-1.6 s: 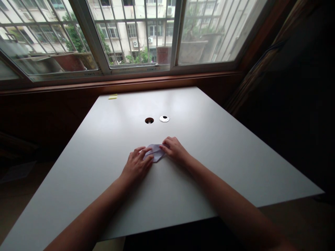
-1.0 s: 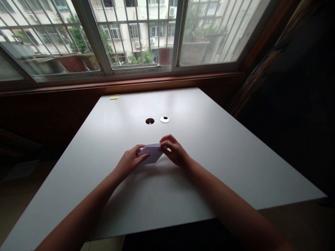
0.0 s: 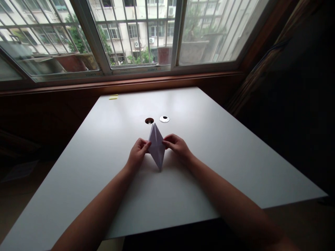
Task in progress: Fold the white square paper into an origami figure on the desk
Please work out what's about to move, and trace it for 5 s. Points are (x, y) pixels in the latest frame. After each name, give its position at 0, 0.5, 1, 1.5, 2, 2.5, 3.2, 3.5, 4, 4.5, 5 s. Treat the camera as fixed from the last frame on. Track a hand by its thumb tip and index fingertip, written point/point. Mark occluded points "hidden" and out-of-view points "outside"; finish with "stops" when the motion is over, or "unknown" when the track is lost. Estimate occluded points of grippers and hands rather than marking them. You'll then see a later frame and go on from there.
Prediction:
folded white origami paper: (157, 146) (159, 153) (156, 153) (155, 153) (156, 148) (156, 145) (155, 144) (155, 147) (151, 148) (149, 145) (148, 143)
left hand: (151, 143)/(148, 145) (153, 144)/(153, 142) (147, 140)/(150, 142) (144, 138)/(148, 141) (141, 137)/(143, 135) (155, 147)/(135, 133) (155, 148)/(138, 132) (152, 145)/(134, 133) (146, 139)/(134, 132) (148, 141)/(148, 138) (149, 141)/(150, 144)
right hand: (163, 142)/(165, 141) (162, 146)/(161, 144) (159, 149)/(158, 145) (158, 154)/(157, 147) (162, 151)/(160, 141) (160, 148)/(160, 139) (161, 147)/(161, 138) (160, 151)/(159, 140) (159, 153)/(160, 148) (159, 150)/(159, 147) (160, 148)/(161, 145)

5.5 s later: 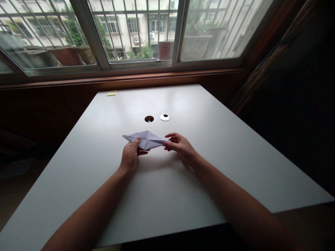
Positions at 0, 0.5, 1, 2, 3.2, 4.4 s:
folded white origami paper: (147, 140) (147, 142) (148, 142) (150, 144) (153, 148) (148, 145)
left hand: (140, 137)/(142, 140) (140, 139)/(129, 130) (142, 140)/(141, 136) (143, 141)/(144, 137) (152, 151)/(155, 148) (147, 147)/(150, 145)
right hand: (165, 143)/(166, 138) (165, 144)/(165, 134) (163, 149)/(159, 144) (162, 150)/(159, 149) (161, 150)/(158, 148) (172, 142)/(169, 143)

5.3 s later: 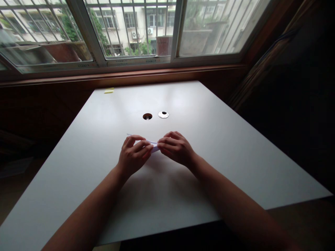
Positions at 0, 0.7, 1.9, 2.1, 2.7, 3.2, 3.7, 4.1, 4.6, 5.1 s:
folded white origami paper: (153, 146) (154, 146) (158, 146) (160, 146) (161, 145) (158, 148) (159, 145) (157, 148) (154, 148) (149, 145)
left hand: (150, 149)/(155, 147) (147, 147)/(150, 145) (145, 146)/(149, 144) (142, 144)/(146, 142) (141, 143)/(145, 141) (146, 148)/(150, 145) (142, 143)/(145, 141) (147, 146)/(150, 142) (149, 149)/(152, 147) (143, 145)/(146, 144)
right hand: (161, 148)/(158, 148) (166, 145)/(163, 145) (165, 147)/(161, 145) (168, 146)/(164, 144) (170, 144)/(166, 143) (166, 147)/(163, 146) (169, 141)/(166, 139) (166, 144)/(164, 143) (164, 146)/(162, 147) (172, 141)/(170, 142)

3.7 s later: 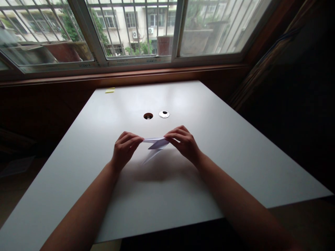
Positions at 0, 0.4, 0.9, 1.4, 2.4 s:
folded white origami paper: (158, 144) (156, 146) (152, 147) (148, 144) (152, 145)
left hand: (141, 142)/(144, 140) (146, 145)/(148, 141) (147, 148)/(151, 146) (142, 144)/(145, 143) (148, 148)/(151, 145)
right hand: (168, 140)/(164, 138) (165, 143)/(163, 142) (162, 145)/(160, 145) (170, 139)/(168, 140) (160, 147)/(157, 145)

